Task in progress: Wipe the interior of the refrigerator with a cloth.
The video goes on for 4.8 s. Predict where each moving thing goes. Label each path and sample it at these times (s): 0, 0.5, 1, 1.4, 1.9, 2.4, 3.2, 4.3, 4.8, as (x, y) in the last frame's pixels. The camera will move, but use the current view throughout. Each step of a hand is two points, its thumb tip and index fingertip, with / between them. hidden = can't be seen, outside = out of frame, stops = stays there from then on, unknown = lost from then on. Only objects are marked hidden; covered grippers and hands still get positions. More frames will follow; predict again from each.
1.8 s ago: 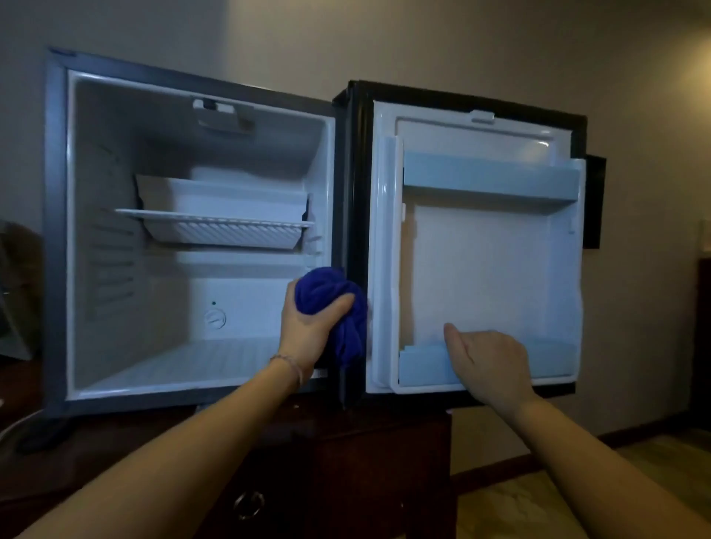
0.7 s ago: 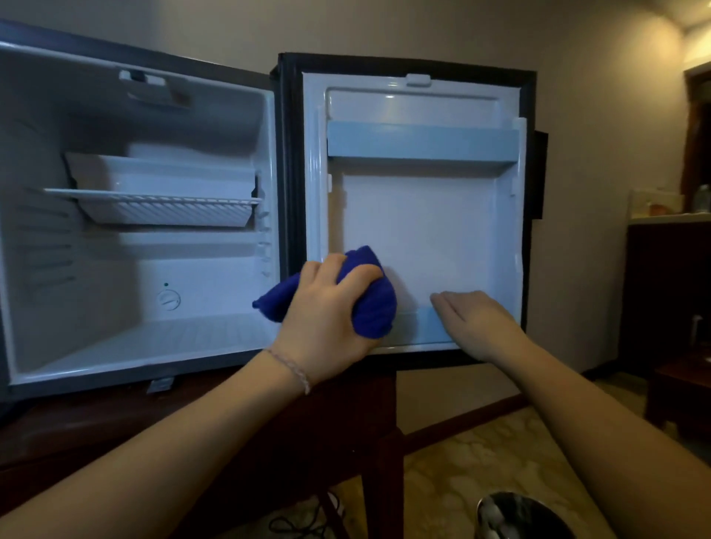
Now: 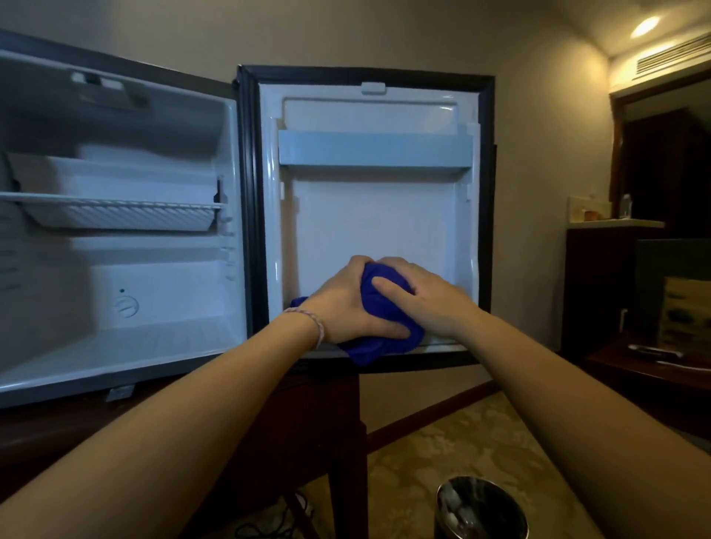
blue cloth: (381, 311) (371, 310) (396, 313) (400, 316) (400, 314) (326, 316) (386, 312) (381, 312) (303, 230)
left hand: (408, 333)/(383, 265) (376, 345)/(340, 314) (367, 337)/(342, 301) (365, 335)/(345, 298) (313, 292)/(294, 246) (293, 247)/(240, 181) (288, 220)/(239, 187) (283, 218)/(239, 188) (250, 216)/(240, 193)
right hand: (374, 277)/(371, 262) (369, 291)/(379, 281) (388, 288)/(382, 249) (378, 340)/(376, 293) (376, 329)/(380, 294) (300, 324)/(301, 287) (358, 320)/(367, 297) (357, 316)/(365, 298) (294, 190)/(313, 192)

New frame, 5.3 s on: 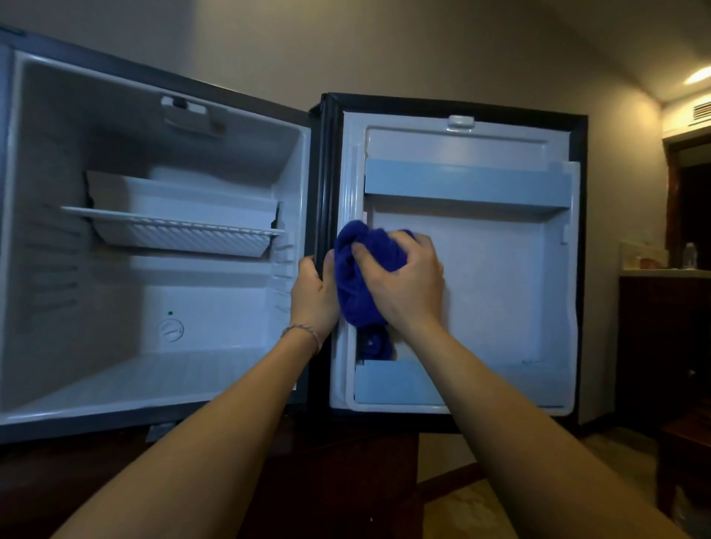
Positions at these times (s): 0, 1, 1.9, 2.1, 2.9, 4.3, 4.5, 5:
blue cloth: (364, 278) (364, 290) (397, 246) (399, 251) (420, 263) (437, 310) (459, 315) (394, 320)
mini fridge door with blue shelves: (455, 264) (461, 263) (458, 269) (451, 268) (447, 263) (441, 261) stops
left hand: (334, 257)/(330, 268) (326, 249)/(331, 267) (326, 250)/(328, 269) (327, 249)/(323, 266) (328, 252)/(324, 268) (332, 248)/(318, 267) stops
right hand: (353, 245)/(371, 248) (347, 273)/(370, 254) (398, 246)/(410, 217) (394, 261)/(404, 220) (413, 267)/(427, 231) (426, 313)/(438, 287) (456, 309)/(474, 294) (375, 322)/(390, 294)

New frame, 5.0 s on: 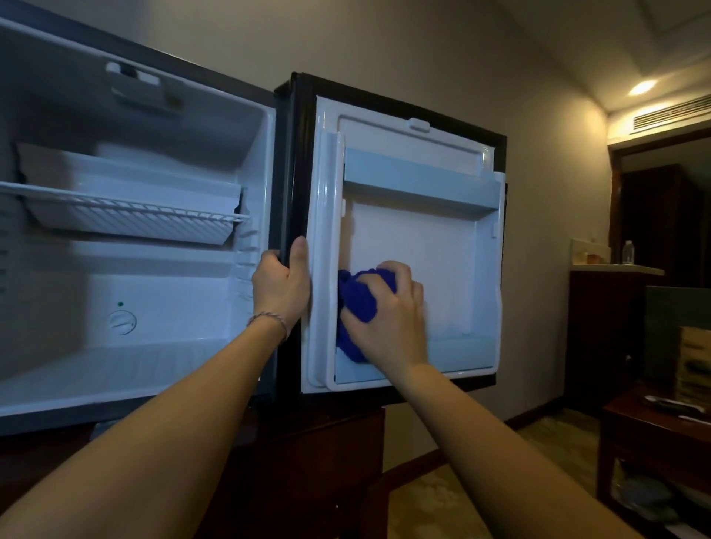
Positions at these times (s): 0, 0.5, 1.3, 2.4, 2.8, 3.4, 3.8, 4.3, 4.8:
blue cloth: (361, 306) (428, 307) (432, 312) (504, 296) (507, 302) (511, 312) (528, 308) (520, 263) (528, 233)
left hand: (296, 235)/(281, 254) (298, 234)/(280, 250) (300, 236)/(277, 248) (439, 315)/(408, 339) (441, 331)/(423, 330) (441, 328)/(414, 336) (436, 336)/(422, 332) (433, 337)/(423, 331) (439, 332)/(411, 341)
right hand: (342, 308)/(357, 280) (420, 302)/(438, 287) (423, 311)/(438, 293) (501, 296)/(526, 266) (483, 311)/(527, 264) (466, 336)/(531, 264) (488, 321)/(558, 270) (499, 257)/(563, 221) (508, 232)/(571, 196)

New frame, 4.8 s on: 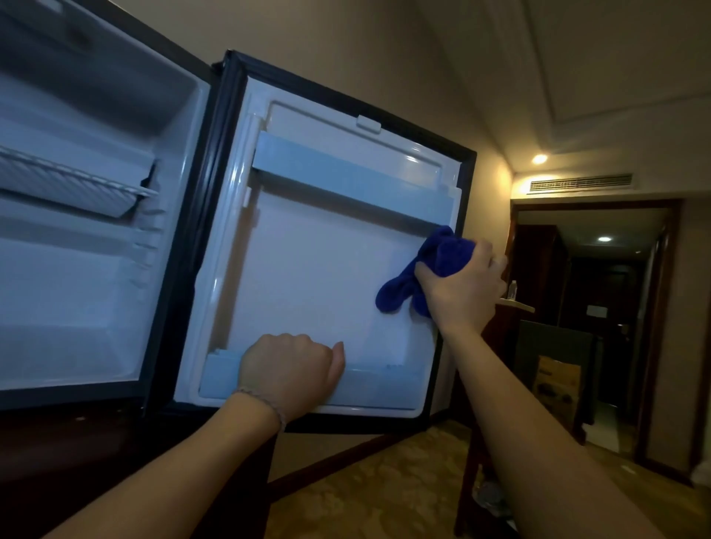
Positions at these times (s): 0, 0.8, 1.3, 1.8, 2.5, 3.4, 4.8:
blue cloth: (433, 264) (429, 289) (440, 252) (430, 337) (510, 215) (450, 414) (439, 397)
left hand: (342, 346)/(314, 352) (343, 346)/(310, 360) (313, 385)/(299, 390) (337, 356)/(329, 348) (392, 373)/(349, 384) (383, 364)/(338, 392) (383, 355)/(345, 382)
right hand: (417, 261)/(470, 239) (415, 282)/(459, 263) (424, 254)/(477, 228) (405, 348)/(465, 316) (503, 193)/(554, 183) (428, 406)/(468, 391) (430, 384)/(454, 366)

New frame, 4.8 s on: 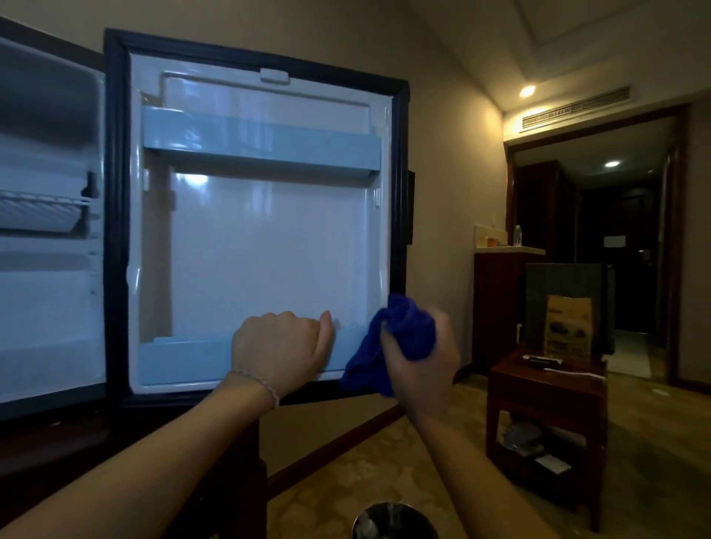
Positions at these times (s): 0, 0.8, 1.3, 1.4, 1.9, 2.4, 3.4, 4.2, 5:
blue cloth: (391, 341) (396, 342) (400, 256) (398, 209) (378, 82) (237, 71) (270, 127) (195, 125) (261, 134)
mini fridge door with blue shelves: (262, 226) (264, 221) (270, 231) (276, 228) (263, 176) (262, 85) (250, 127) (270, 150) (275, 143)
left hand: (331, 311)/(301, 344) (334, 315)/(312, 323) (316, 382)/(320, 355) (321, 370)/(325, 345) (290, 198)/(253, 223) (178, 4)/(148, 20) (238, 52)/(200, 91) (243, 67)/(208, 100) (246, 64)/(211, 96)
right hand: (380, 330)/(404, 309) (382, 338)/(409, 318) (390, 246)/(408, 228) (387, 197)/(410, 183) (364, 80)/(387, 67) (215, 66)/(233, 69) (265, 128)/(264, 123) (201, 127)/(200, 119) (262, 138)/(258, 127)

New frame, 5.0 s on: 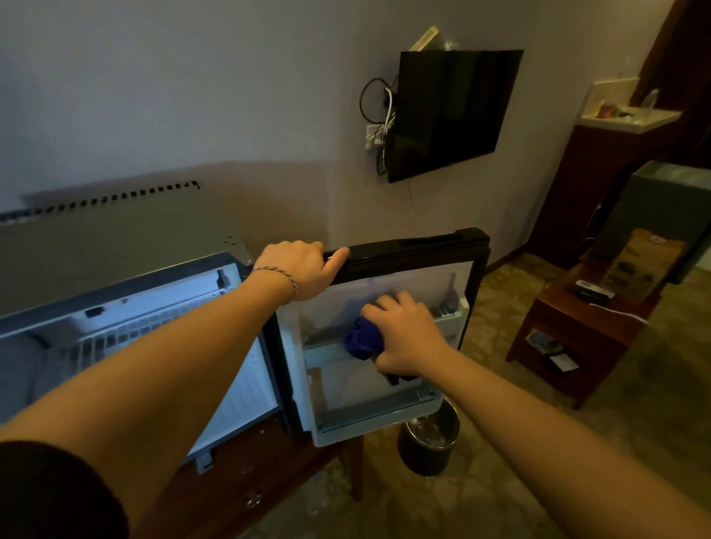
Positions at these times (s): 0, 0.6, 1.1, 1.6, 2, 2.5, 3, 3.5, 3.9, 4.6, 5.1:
blue cloth: (369, 341) (414, 332) (319, 343) (435, 274) (397, 259) (333, 286) (387, 252) (357, 261) (335, 281) (414, 247) (346, 274)
mini fridge door with blue shelves: (378, 333) (372, 338) (365, 341) (354, 324) (346, 310) (344, 316) (336, 303) (337, 301) (348, 310) stops
left hand: (349, 252)/(317, 267) (350, 256)/(317, 267) (382, 251)/(364, 256) (398, 240)/(392, 249) (386, 227)/(379, 235) (386, 226)/(378, 235) (373, 220)/(366, 228) (370, 217)/(362, 224) (385, 226)/(375, 238) stops
right hand: (371, 359)/(363, 317) (418, 351)/(415, 306) (310, 364)/(330, 325) (435, 254)/(461, 265) (391, 238)/(411, 248) (330, 267)/(354, 274) (386, 236)/(397, 244) (364, 245)/(367, 254) (344, 261)/(361, 270) (425, 235)/(432, 249) (359, 258)/(363, 273)

